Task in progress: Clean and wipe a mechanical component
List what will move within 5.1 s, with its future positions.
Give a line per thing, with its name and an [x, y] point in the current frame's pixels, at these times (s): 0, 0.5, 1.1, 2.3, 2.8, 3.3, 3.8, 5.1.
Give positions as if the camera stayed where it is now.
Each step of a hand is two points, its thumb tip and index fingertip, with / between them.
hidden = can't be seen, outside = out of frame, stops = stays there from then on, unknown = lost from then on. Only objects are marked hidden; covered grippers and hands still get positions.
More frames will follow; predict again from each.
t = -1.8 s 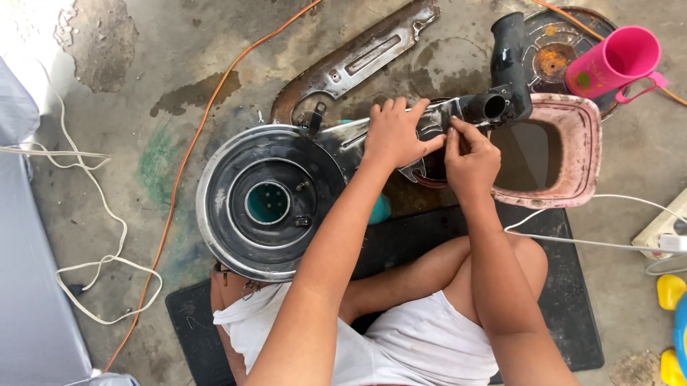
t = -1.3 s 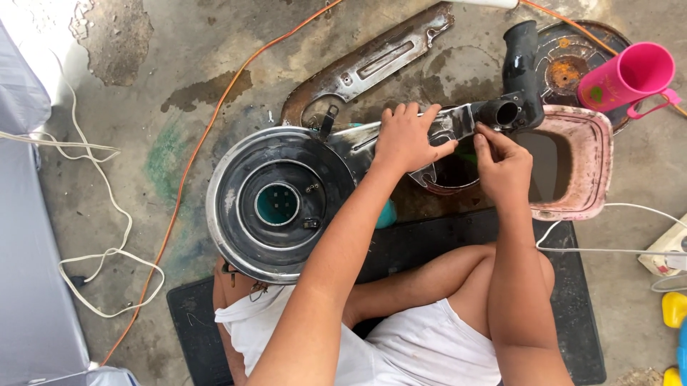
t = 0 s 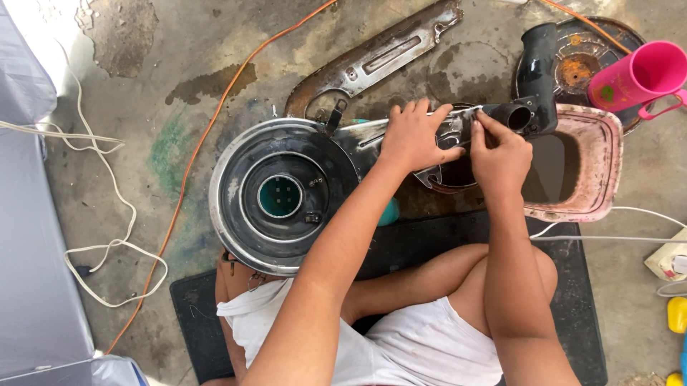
small reddish-brown piece of sandpaper: [476, 116] [478, 116] [479, 122] [478, 113] [476, 115] [478, 116] [519, 164] hidden
right hand: [476, 124]/[478, 112] [477, 137]/[477, 116] [475, 144]/[481, 115] [474, 131]/[478, 103] [476, 134]/[478, 108] [477, 133]/[480, 107] [511, 169]/[509, 168] [472, 165]/[472, 165]

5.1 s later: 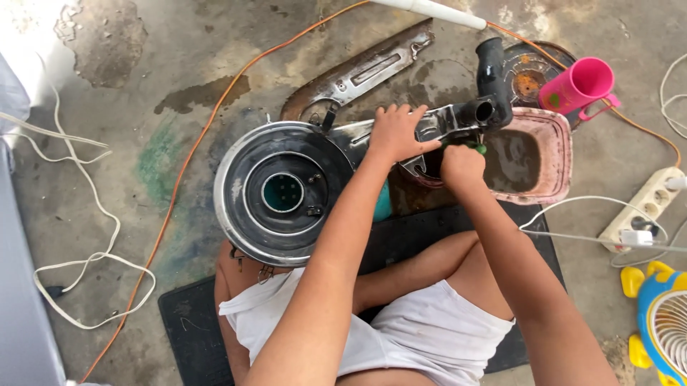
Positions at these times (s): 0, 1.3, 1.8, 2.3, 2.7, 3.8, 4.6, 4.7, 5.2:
small reddish-brown piece of sandpaper: hidden hidden hidden [484, 141] [469, 148] hidden hidden hidden [453, 117]
right hand: [450, 165]/[450, 165] [450, 160]/[452, 164] [446, 165]/[448, 166] [481, 155]/[498, 166] [466, 159]/[465, 135] [447, 116]/[462, 98] [446, 123]/[461, 104] [453, 113]/[468, 96] [449, 134]/[455, 112]

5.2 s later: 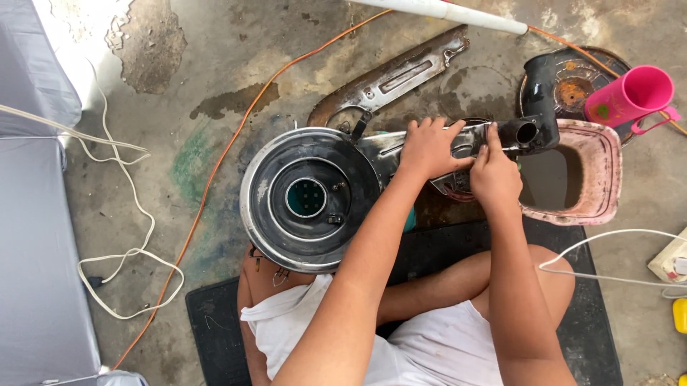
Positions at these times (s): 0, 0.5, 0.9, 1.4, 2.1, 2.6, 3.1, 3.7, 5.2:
small reddish-brown piece of sandpaper: [487, 131] [489, 128] [490, 141] [489, 136] [497, 148] [490, 139] [492, 144] [501, 149] [501, 148]
right hand: [482, 149]/[490, 126] [489, 143]/[489, 124] [492, 153]/[490, 135] [491, 147]/[490, 133] [500, 155]/[496, 144] [495, 147]/[492, 136] [493, 160]/[496, 140] [509, 161]/[501, 146] [504, 155]/[502, 145]

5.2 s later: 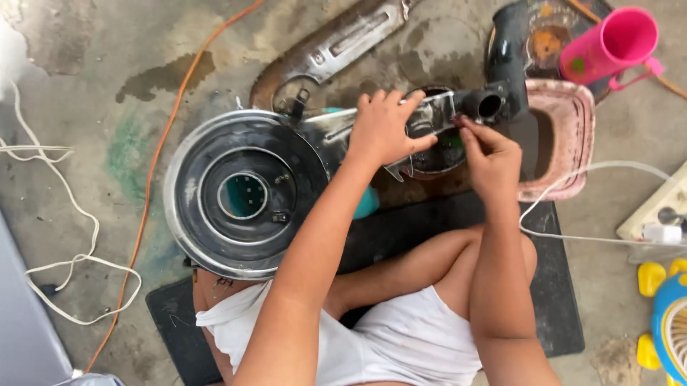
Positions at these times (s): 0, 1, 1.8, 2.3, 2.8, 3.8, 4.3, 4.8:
small reddish-brown piece of sandpaper: [459, 121] [450, 115] [452, 118] [451, 117] [451, 114] [449, 111] [460, 122] [449, 112]

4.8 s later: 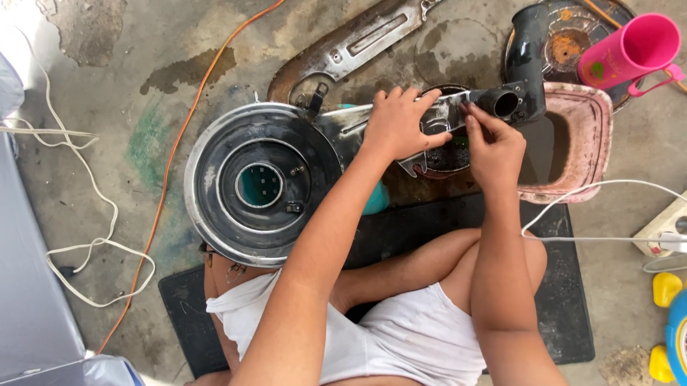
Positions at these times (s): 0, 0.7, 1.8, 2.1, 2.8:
small reddish-brown piece of sandpaper: [465, 108] [467, 111] [510, 150] hidden hidden
right hand: [469, 118]/[470, 106] [471, 121]/[472, 109] [504, 158]/[508, 149] [526, 155]/[532, 153] [469, 154]/[468, 146]

